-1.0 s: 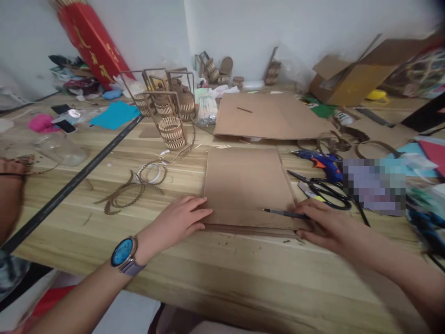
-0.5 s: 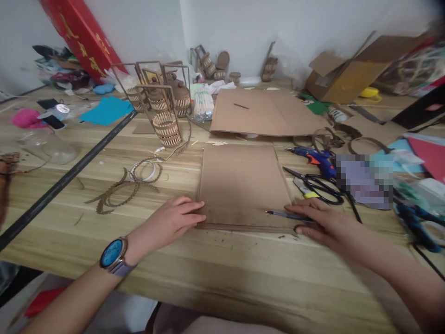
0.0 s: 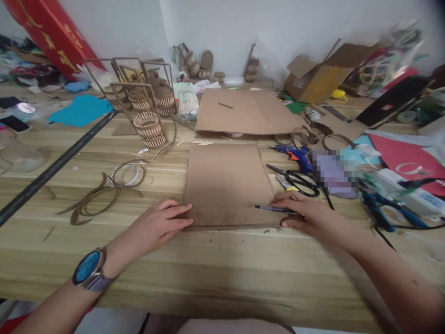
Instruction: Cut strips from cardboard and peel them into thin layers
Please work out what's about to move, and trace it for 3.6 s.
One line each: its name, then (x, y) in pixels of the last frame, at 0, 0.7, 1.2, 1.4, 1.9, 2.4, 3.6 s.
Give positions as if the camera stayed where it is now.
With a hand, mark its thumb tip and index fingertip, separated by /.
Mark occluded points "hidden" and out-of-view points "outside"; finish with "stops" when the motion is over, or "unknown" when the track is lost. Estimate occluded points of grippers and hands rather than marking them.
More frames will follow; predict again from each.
left hand: (181, 224)/(193, 223) (183, 225)/(193, 223) (182, 225)/(194, 223) (182, 225)/(194, 223) (181, 225)/(193, 225) (180, 225)/(194, 224) (189, 218)/(191, 226)
right hand: (279, 222)/(267, 211) (280, 220)/(267, 209) (279, 220)/(267, 208) (280, 220)/(267, 209) (284, 219)/(268, 210) (284, 219)/(268, 208) (286, 215)/(268, 207)

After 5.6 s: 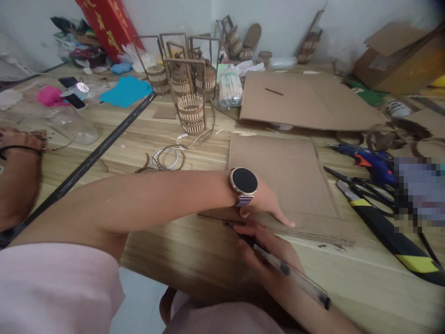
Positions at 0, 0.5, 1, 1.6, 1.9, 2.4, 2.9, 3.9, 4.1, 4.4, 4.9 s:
black and clear pen: (275, 262) (269, 255) (325, 260) hidden hidden hidden (417, 309) hidden hidden hidden (296, 261)
right hand: (242, 240)/(233, 232) (240, 237)/(232, 230) (273, 241)/(267, 236) (353, 253)/(342, 248) (409, 264)/(398, 263) (374, 243)/(359, 228) (292, 248)/(281, 246) (329, 247)/(317, 243) (376, 255)/(364, 250) (405, 259)/(391, 254) (246, 235)/(240, 233)

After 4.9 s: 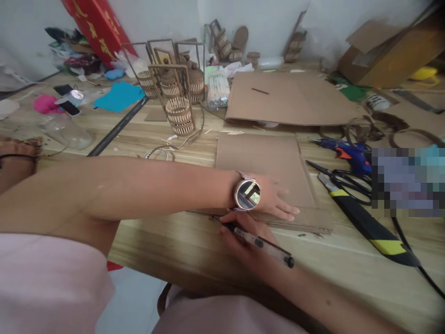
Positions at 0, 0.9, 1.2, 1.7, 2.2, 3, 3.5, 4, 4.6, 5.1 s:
black and clear pen: (254, 240) (245, 236) (263, 242) (401, 262) (290, 182) (281, 155) stops
clear plastic ruler: (258, 211) (261, 211) (259, 211) (256, 211) (256, 212) (257, 181) (251, 170) stops
black and yellow utility knife: (362, 218) (362, 218) (362, 218) (362, 218) (360, 213) (357, 207) (319, 199) (309, 211) (309, 218) (273, 212)
right hand: (228, 227)/(223, 225) (223, 225)/(218, 224) (237, 227)/(233, 227) (335, 241)/(334, 242) (313, 181)/(304, 178) (358, 213)/(352, 201) (315, 185)/(309, 191) (297, 201)/(295, 201) (297, 208)/(288, 204) (272, 216)/(274, 220)

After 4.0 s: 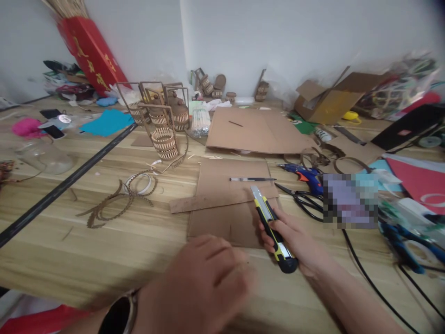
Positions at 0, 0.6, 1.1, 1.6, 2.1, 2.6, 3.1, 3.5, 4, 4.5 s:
black and yellow utility knife: (273, 231) (273, 237) (246, 233) (233, 234) (231, 235) (223, 233) (223, 233) (224, 235) (226, 235) (232, 238)
left hand: (228, 266)/(240, 264) (201, 231)/(211, 229) (220, 204)/(227, 196) (227, 206)/(231, 195) stops
right hand: (263, 222)/(263, 221) (263, 229)/(258, 225) (245, 238)/(248, 241) (235, 237)/(240, 238) (236, 236)/(238, 238) (250, 234)/(237, 239) (251, 236)/(237, 240) (252, 235)/(238, 240) (256, 234)/(242, 241) (260, 239)/(246, 242)

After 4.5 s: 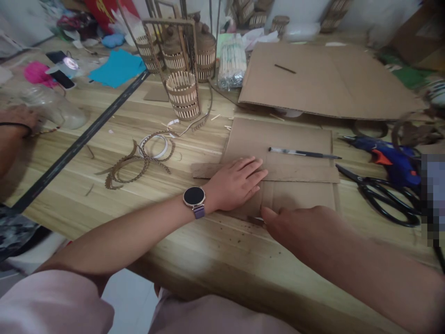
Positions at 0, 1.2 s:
black and yellow utility knife: (259, 220) (272, 225)
right hand: (298, 228)/(276, 227) (307, 231)/(291, 233)

